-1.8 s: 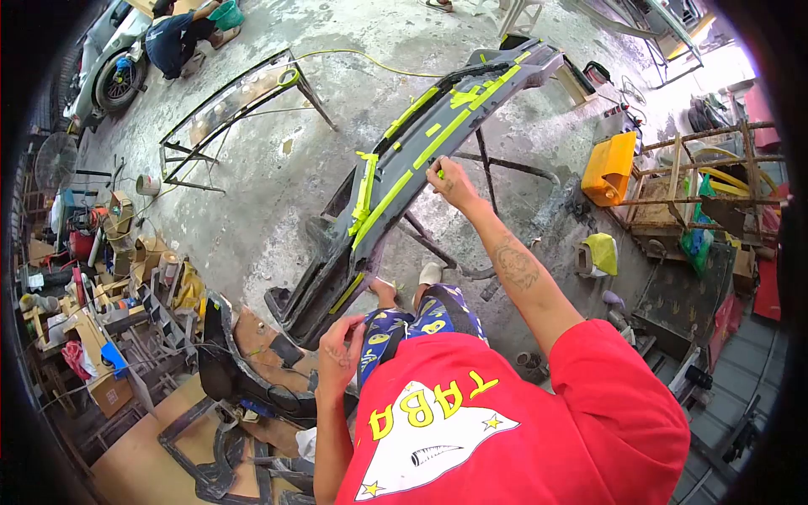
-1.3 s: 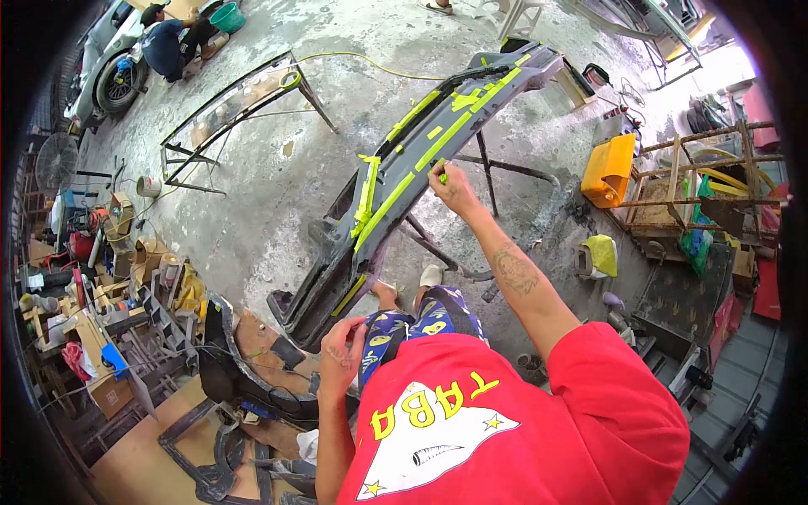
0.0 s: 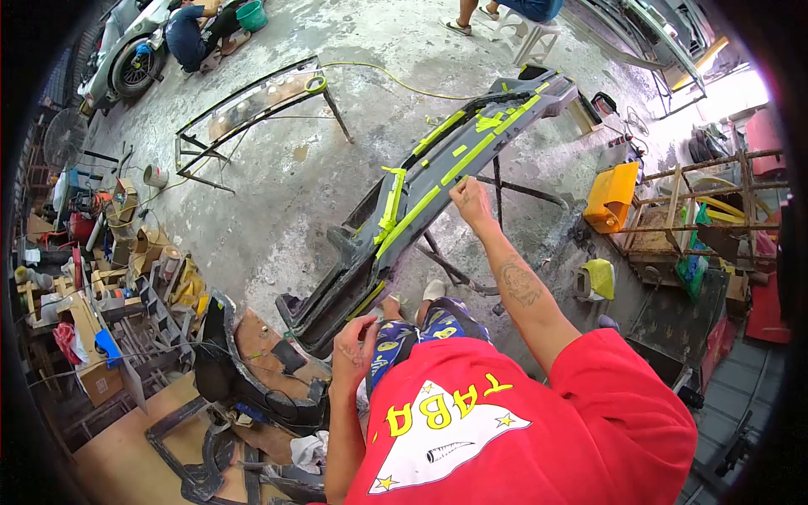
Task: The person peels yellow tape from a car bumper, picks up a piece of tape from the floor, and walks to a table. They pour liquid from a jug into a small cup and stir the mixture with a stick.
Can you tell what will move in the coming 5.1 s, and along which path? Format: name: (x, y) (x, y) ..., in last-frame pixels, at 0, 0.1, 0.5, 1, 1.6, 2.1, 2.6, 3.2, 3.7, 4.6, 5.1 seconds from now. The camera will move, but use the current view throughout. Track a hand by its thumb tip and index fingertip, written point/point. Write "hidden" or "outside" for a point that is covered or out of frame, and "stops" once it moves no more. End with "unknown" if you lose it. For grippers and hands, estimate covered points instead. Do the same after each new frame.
yellow tape scrap: (461, 188) (469, 188) (467, 194) hidden hidden (468, 194) (474, 193) (480, 191) hidden hidden hidden
left hand: (375, 324)/(373, 315) (375, 324)/(373, 315) (373, 319)/(373, 311) (366, 313)/(365, 305) (361, 310)/(361, 303) unknown
right hand: (451, 186)/(458, 188) (458, 182)/(464, 182) (453, 189)/(459, 189) (448, 188)/(455, 189) (456, 184)/(464, 186) (455, 188)/(461, 187) (452, 188)/(460, 189) (467, 181)/(470, 182) (454, 190)/(460, 188) (457, 186)/(465, 188) (458, 193)/(464, 190)

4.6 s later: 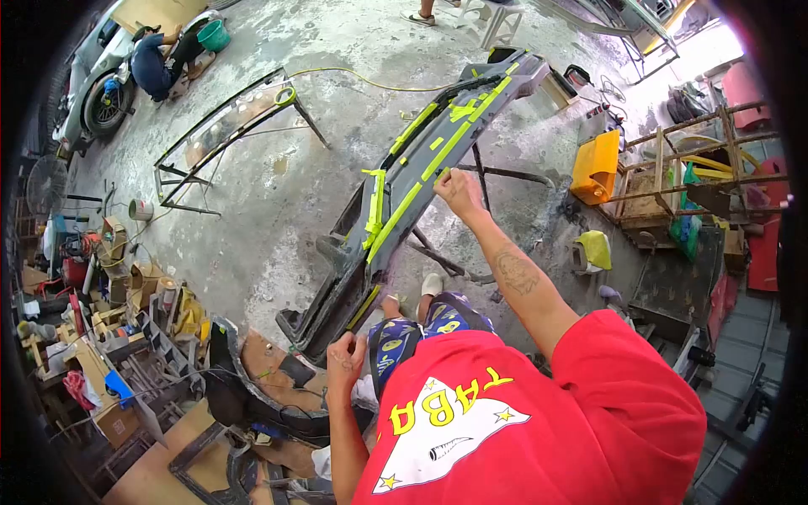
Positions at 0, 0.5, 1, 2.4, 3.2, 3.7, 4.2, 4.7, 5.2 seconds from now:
yellow tape scrap: hidden hidden hidden (447, 188) (487, 194) (561, 301) (574, 300) hidden hidden
left hand: (363, 333)/(356, 345) (381, 362)/(374, 378) (376, 354)/(365, 369) (365, 390)/(363, 381) (374, 366)/(372, 368) (398, 321)/(391, 322) (447, 198)/(442, 194) (452, 176)/(446, 179) (445, 179)/(439, 184)
right hand: (435, 181)/(443, 182) (437, 188)/(442, 184) (438, 187)/(442, 183) (438, 184)/(442, 183) (474, 187)/(479, 188) (557, 292)/(556, 289) (568, 293)/(571, 308) (580, 253)/(580, 258) (585, 257)/(585, 265)

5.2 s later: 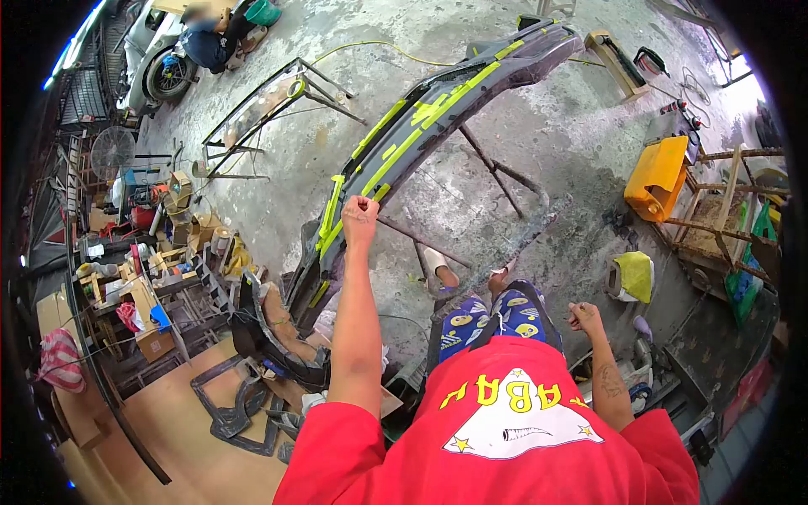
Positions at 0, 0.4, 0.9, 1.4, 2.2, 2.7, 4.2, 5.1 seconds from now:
yellow tape scrap: hidden hidden hidden (581, 306) (588, 287) (567, 254) (427, 416) (492, 471)
short yellow tape strip: (381, 193) (381, 193) (381, 193) (379, 190) (379, 194) (442, 241) (429, 409) (492, 470)
left hand: (372, 199)/(368, 203) (371, 198)/(369, 201) (364, 195)/(369, 200) (374, 194)/(373, 197) (374, 200)/(375, 200) (433, 248)/(434, 249) (428, 434)/(428, 421) (493, 481)/(492, 475)
right hand: (571, 301)/(570, 309) (566, 300)/(566, 308) (580, 282)/(573, 302) (580, 281)/(575, 299) (582, 286)/(585, 284) (575, 258)/(577, 241) (434, 414)/(431, 413) (501, 464)/(486, 470)

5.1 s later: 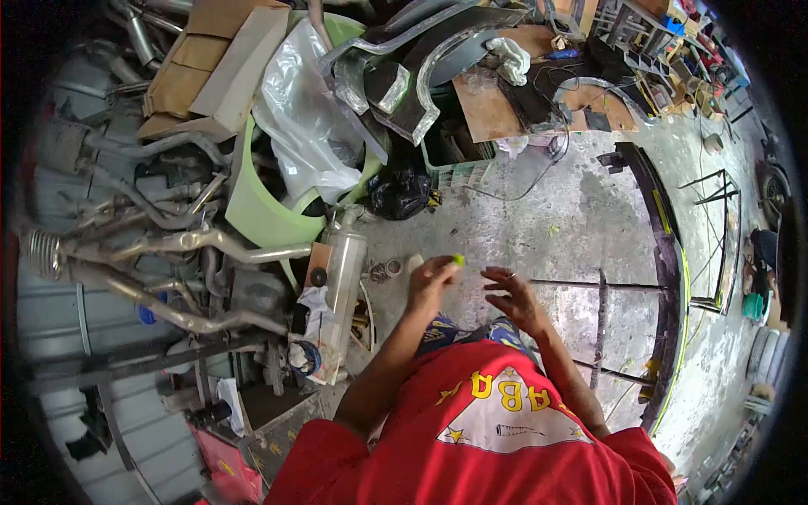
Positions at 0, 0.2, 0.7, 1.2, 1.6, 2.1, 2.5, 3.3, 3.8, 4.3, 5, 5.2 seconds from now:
yellow tape scrap: (458, 260) (380, 216) (385, 199) (375, 208) (367, 215) (367, 215) (367, 215) (367, 215) (367, 215) hidden hidden hidden
short yellow tape strip: (458, 260) (380, 216) (385, 199) (375, 208) (367, 215) (367, 215) (367, 215) (367, 215) (367, 215) hidden hidden hidden
folded yellow tape piece: (554, 230) (554, 230) (554, 230) (554, 230) (554, 230) (554, 230) (554, 230) (498, 236) hidden hidden hidden hidden
left hand: (455, 262)/(455, 258) (375, 213)/(377, 213) (384, 192)/(382, 196) (386, 192)/(381, 193) (370, 167)/(364, 165) (437, 193)/(438, 194) (538, 222)/(538, 218) (498, 226)/(497, 226) (401, 202)/(402, 206) (369, 244)/(366, 252) (495, 252)/(488, 253) (609, 287)/(601, 286)
right hand: (491, 295)/(488, 270) (469, 273)/(472, 260) (443, 276)/(446, 285) (442, 281)/(440, 289) (444, 278)/(443, 286) (477, 250)/(478, 253) (509, 234)/(508, 237) (496, 236)/(495, 240) (463, 263)/(463, 269) (479, 245)/(479, 241) (482, 418)/(465, 417) (472, 438)/(457, 436)

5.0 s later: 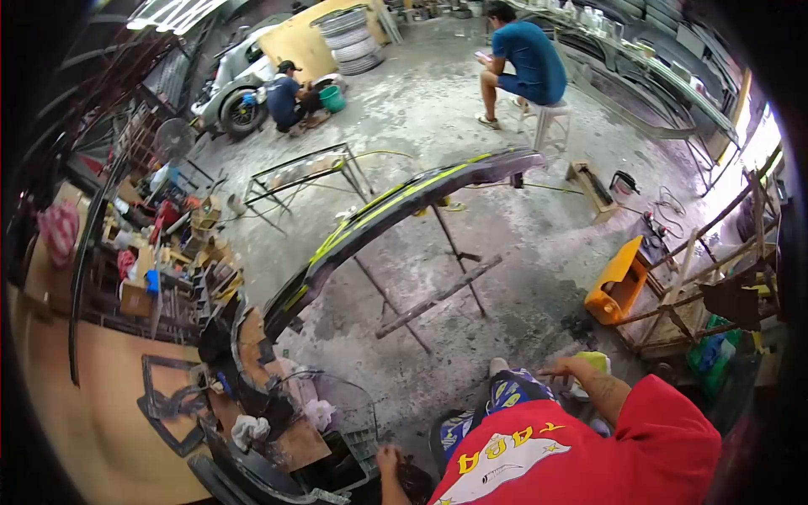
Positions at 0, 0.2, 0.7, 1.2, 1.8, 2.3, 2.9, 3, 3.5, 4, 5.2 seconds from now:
left hand: (391, 441)/(395, 444) (357, 360)/(362, 363) (412, 206)/(422, 218) (519, 165)/(520, 169) (538, 130)/(541, 136) (528, 119)/(531, 124) (526, 113)/(528, 115) (519, 113)/(521, 116) (487, 118)/(488, 117) (464, 124)/(471, 130) (304, 155)/(305, 157)
right hand: (535, 373)/(547, 377) (565, 353)/(573, 361) (571, 291)/(572, 292) (611, 188)/(611, 194) (588, 148)/(587, 154) (561, 107)/(559, 113) (504, 91)/(499, 98) (500, 95)/(496, 102) (443, 96)/(444, 99) (387, 64)/(390, 69) (341, 146)/(345, 147)

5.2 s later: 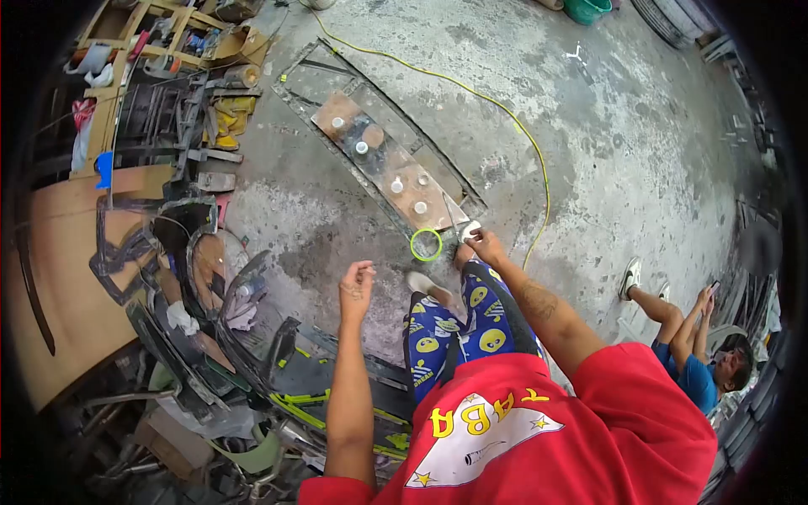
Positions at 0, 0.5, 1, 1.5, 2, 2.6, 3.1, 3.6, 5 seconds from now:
thin stirring stick: (457, 211) (450, 216) (458, 216) (453, 261) (551, 239) (692, 203) (740, 101) hidden hidden
small clear plastic cup: (420, 208) (420, 208) (422, 209) (386, 208) (490, 248) (670, 225) (731, 120) hidden hidden
left hand: (367, 265)/(368, 259) (399, 191)/(395, 178) (433, 208)/(418, 198) (381, 193)/(398, 192) (515, 270)/(519, 242) (685, 229)/(683, 228) (731, 107)/(731, 117) unknown
right hand: (466, 238)/(474, 231) (457, 232)/(467, 229) (461, 235)/(463, 239) (449, 275)/(450, 270) (522, 277)/(532, 244) (696, 236)/(690, 223) (751, 118)/(741, 115) unknown

